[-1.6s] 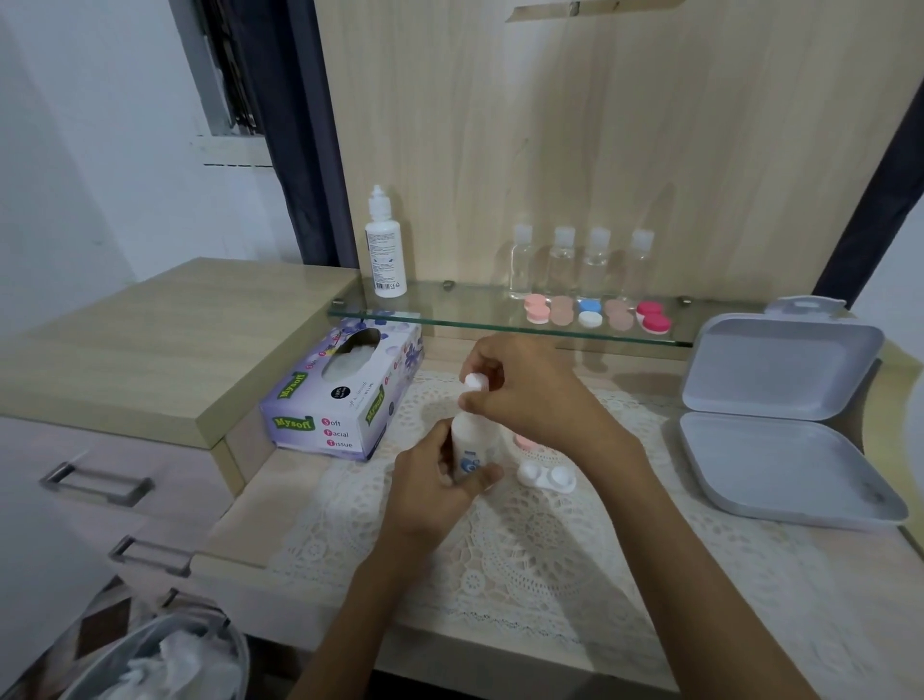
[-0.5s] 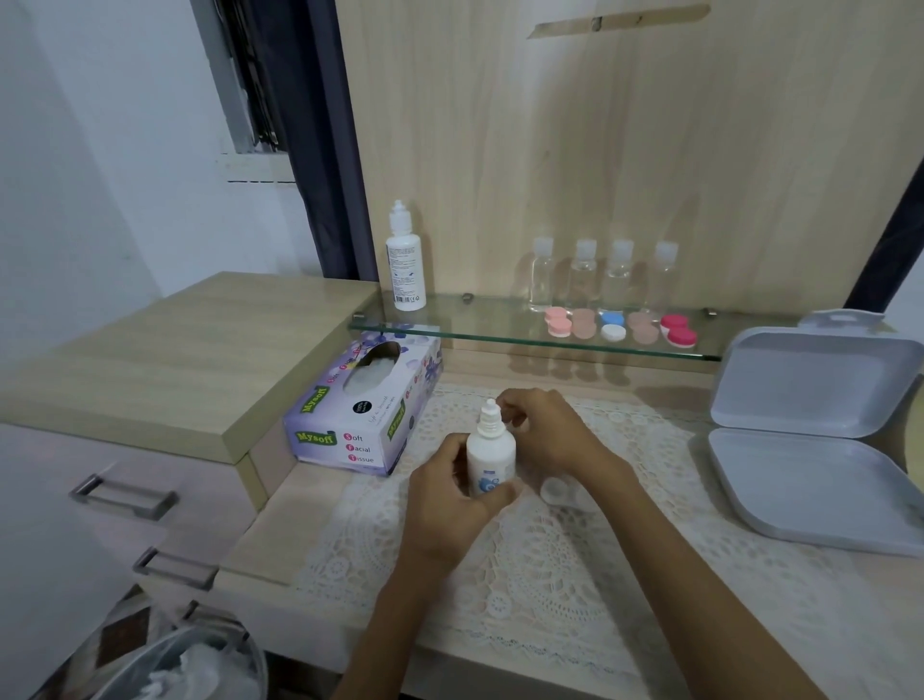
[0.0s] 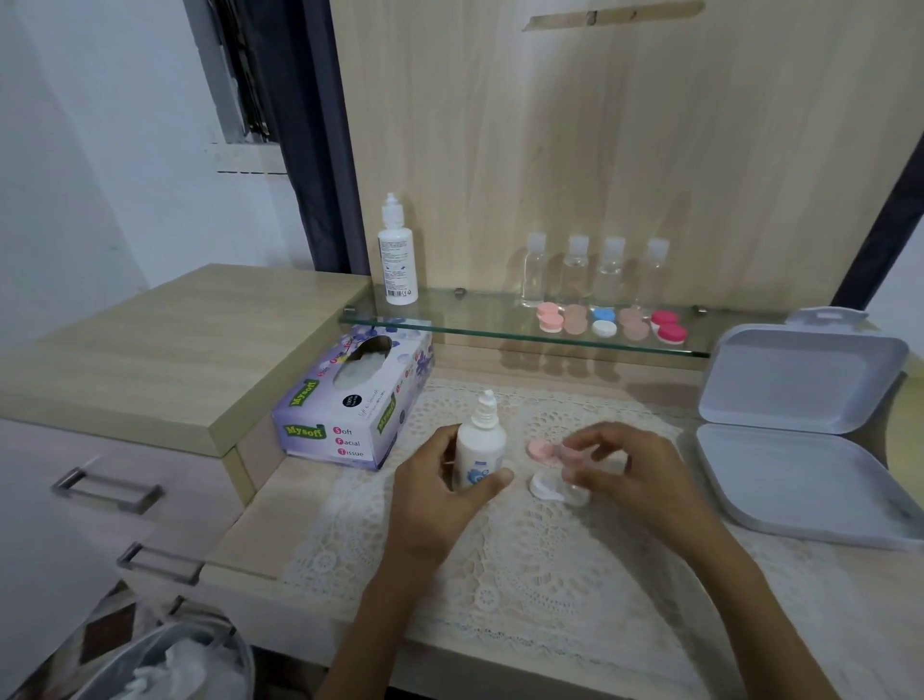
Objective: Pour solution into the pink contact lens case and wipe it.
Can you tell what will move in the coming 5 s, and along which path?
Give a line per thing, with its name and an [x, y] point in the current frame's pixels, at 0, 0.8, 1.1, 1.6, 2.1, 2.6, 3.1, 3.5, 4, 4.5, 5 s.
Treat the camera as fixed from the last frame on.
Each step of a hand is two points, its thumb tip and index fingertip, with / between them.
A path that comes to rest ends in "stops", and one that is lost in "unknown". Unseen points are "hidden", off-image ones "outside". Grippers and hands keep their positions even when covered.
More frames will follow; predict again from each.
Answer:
small white solution bottle: [481, 447] [478, 466] [483, 470] [492, 472] [494, 473] [495, 471] [491, 474] [517, 459] [536, 467] stops
left hand: [510, 475]/[483, 434] [485, 500]/[481, 440] [480, 496]/[490, 439] [486, 489]/[496, 440] [485, 486]/[501, 435] [484, 483]/[498, 434] [483, 491]/[493, 443] [505, 481]/[516, 429] [512, 465]/[535, 432] [515, 467]/[531, 437] [516, 474]/[529, 438]
right hand: [561, 469]/[562, 444] [562, 501]/[564, 477] stops

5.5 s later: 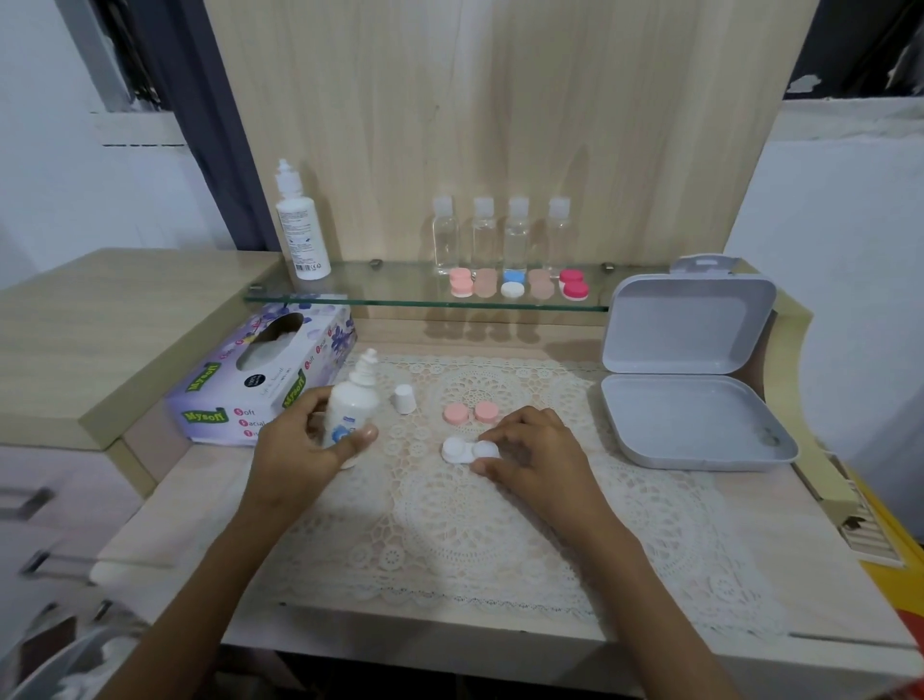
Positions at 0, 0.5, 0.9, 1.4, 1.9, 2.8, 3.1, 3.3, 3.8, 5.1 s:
pink lens case lid: [456, 413] [456, 413] [456, 413] [452, 416] [452, 446] stops
pink lens case lid: [487, 410] [487, 410] [487, 410] [487, 410] [487, 410] [487, 410] [487, 410] [487, 410] [487, 410] [488, 444]
left hand: [381, 431]/[354, 396] [377, 409]/[350, 373] [407, 389]/[428, 365] [436, 418]/[459, 402] [452, 448]/[467, 432] [469, 451]/[467, 417] [459, 451]/[467, 426] stops
right hand: [469, 459]/[476, 435] [468, 459]/[474, 435] [471, 457]/[475, 434] [469, 458]/[476, 434] [470, 457]/[476, 434] [468, 457]/[475, 435] [468, 456]/[476, 434] [469, 456]/[476, 432] [470, 459]/[475, 432] [485, 444]/[473, 431]

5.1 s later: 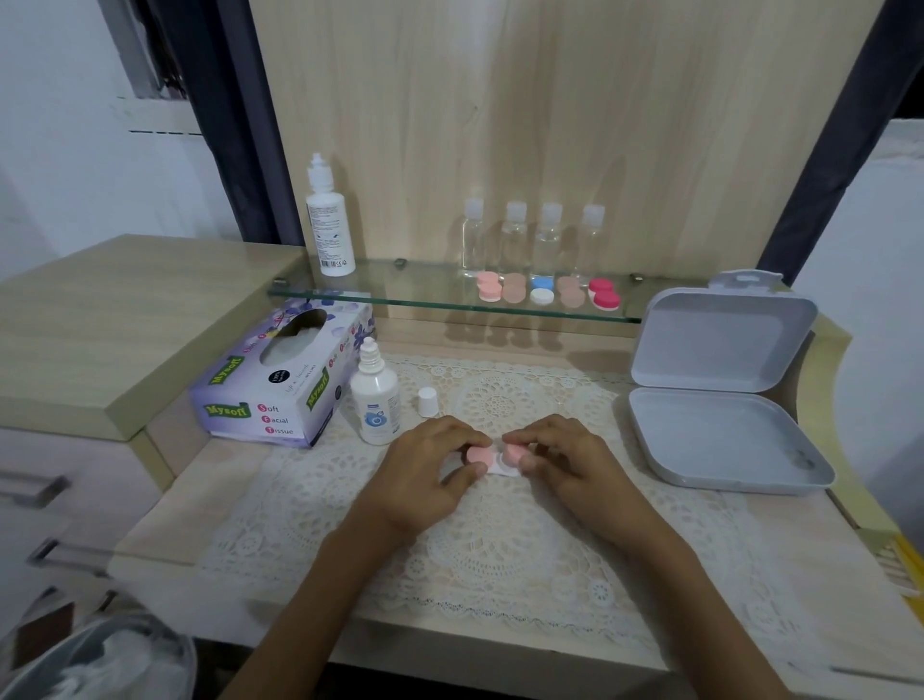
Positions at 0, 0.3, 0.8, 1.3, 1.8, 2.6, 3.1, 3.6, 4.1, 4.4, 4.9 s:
white contact lens case base: [497, 463] [496, 464] [496, 465] [496, 465] [495, 466] [493, 466] [495, 466] [495, 461] [497, 457] [497, 416] [463, 274]
pink lens case lid: [481, 456] [480, 456] [480, 456] [480, 455] [481, 456] [479, 456] [480, 456] [482, 448] [485, 444] [490, 403] [461, 264]
pink lens case lid: [515, 453] [507, 459] [510, 457] [510, 458] [508, 458] [508, 459] [509, 460] [511, 460] [511, 459] [507, 422] [478, 281]
left hand: [485, 464]/[492, 441] [485, 462]/[492, 441] [486, 464]/[491, 440] [486, 464]/[492, 440] [485, 464]/[490, 440] [483, 465]/[490, 440] [485, 462]/[492, 437] [480, 490]/[474, 426] [465, 483]/[450, 444] [463, 481]/[448, 447] [464, 482]/[452, 452]
right hand: [512, 454]/[499, 439] [512, 464]/[490, 442] [485, 468]/[513, 450] [499, 469]/[509, 452] [507, 474]/[502, 454] [497, 471]/[507, 453] [497, 471]/[502, 455] [502, 469]/[506, 456] [504, 473]/[507, 456] [495, 434]/[507, 418] [461, 282]/[478, 273]

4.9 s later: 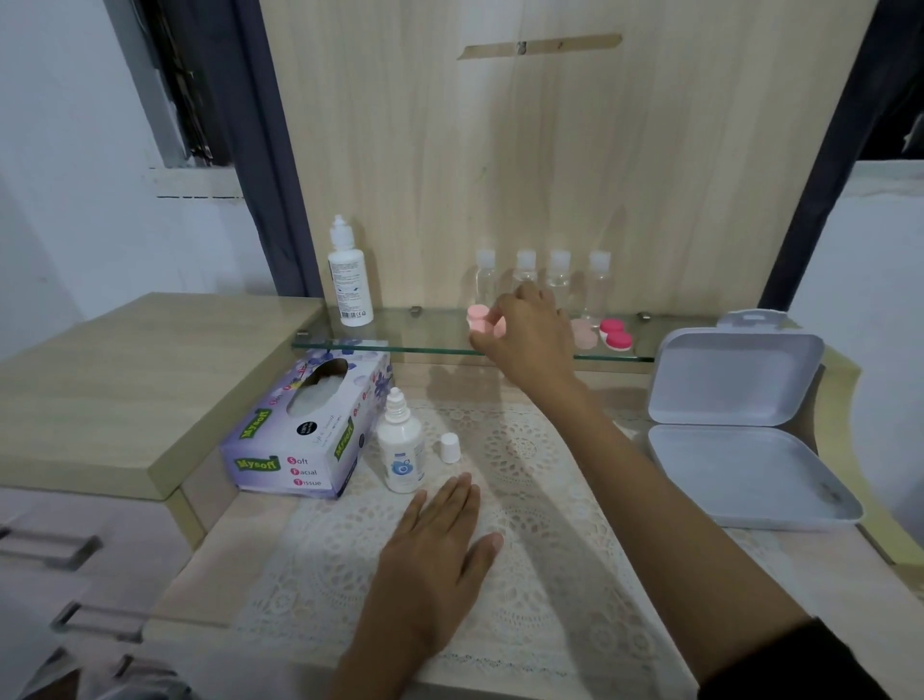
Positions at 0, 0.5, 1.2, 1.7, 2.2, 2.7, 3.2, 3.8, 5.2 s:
pink lens case lid: [495, 328] [473, 326] [474, 333] stops
white contact lens case base: hidden hidden hidden [497, 335] [510, 389] [527, 511] stops
pink lens case lid: hidden hidden hidden [495, 325] [497, 379] [512, 501] [512, 504] [514, 502] [484, 476]
pink lens case lid: hidden hidden hidden hidden [522, 387] [542, 506] stops
left hand: [492, 528]/[476, 496] [491, 526]/[475, 498] [491, 529]/[475, 498] [494, 530]/[476, 493] [495, 530]/[478, 485] [496, 535]/[479, 486] [527, 510]/[531, 472] [529, 508]/[521, 487] [483, 484]/[492, 454]
right hand: [478, 329]/[493, 319] [469, 325]/[491, 314] [474, 320]/[497, 303] [499, 327]/[506, 327] [514, 388]/[509, 376] [539, 510]/[520, 495] [543, 519]/[518, 500] stops

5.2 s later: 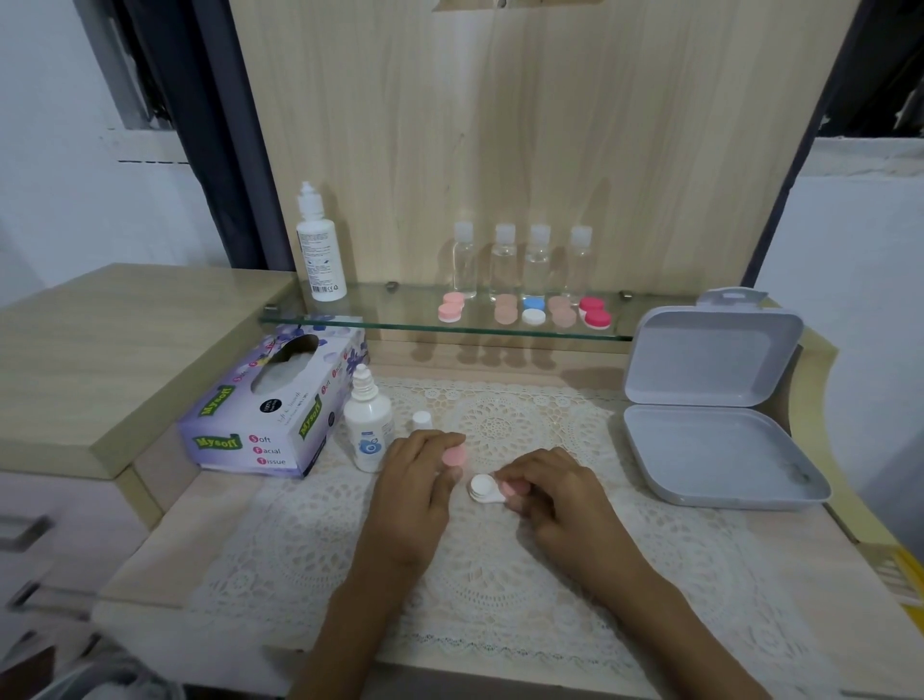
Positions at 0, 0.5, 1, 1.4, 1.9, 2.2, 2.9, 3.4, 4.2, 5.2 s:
white contact lens case base: [495, 492] [496, 492] [496, 491] [498, 488] [497, 490] [497, 489] [498, 491] [499, 489] [507, 484] [701, 435]
pink lens case lid: [511, 489] [511, 489] [512, 490] [513, 485] [514, 484] [514, 485] [516, 480] [513, 444] stops
left hand: [454, 464]/[464, 434] [447, 482]/[463, 465] [483, 497]/[485, 467] [492, 489]/[491, 465] [493, 491]/[491, 463] [492, 491]/[492, 463] [493, 491]/[493, 463] [494, 491]/[494, 463] [488, 490]/[473, 427] [488, 482]/[472, 423]
right hand: [516, 498]/[489, 479] [513, 498]/[490, 478] [512, 499]/[489, 478] [490, 497]/[505, 478] [500, 498]/[496, 479] [523, 505]/[498, 463] [522, 486]/[496, 452] [526, 449]/[508, 421] [513, 496]/[514, 473] [716, 468]/[720, 433]

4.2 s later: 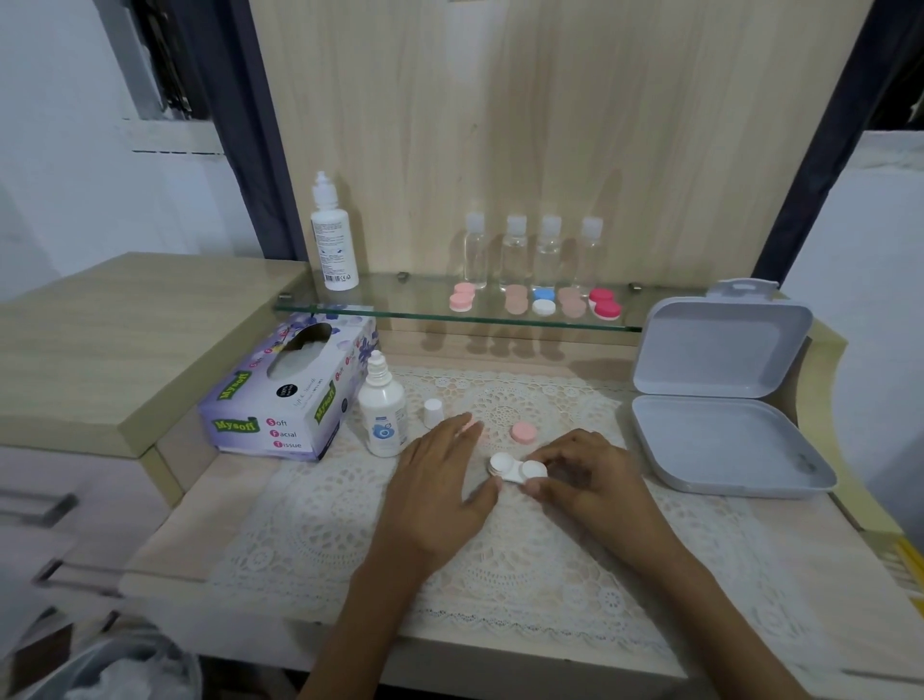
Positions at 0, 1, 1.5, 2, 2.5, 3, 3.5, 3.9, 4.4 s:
white contact lens case base: [517, 469] [708, 424] [712, 425] [615, 420] [529, 469] stops
left hand: [499, 474]/[483, 414] [498, 468]/[483, 411] [499, 465]/[483, 410] [499, 468]/[484, 410] [502, 466]/[487, 410] [343, 409]/[373, 394] [298, 354]/[297, 352] [298, 354]/[292, 345] [280, 329]/[283, 322]
right hand: [523, 481]/[523, 459] [723, 456]/[727, 422] [733, 458]/[726, 427] [626, 436]/[629, 413] [538, 475]/[538, 458] stops

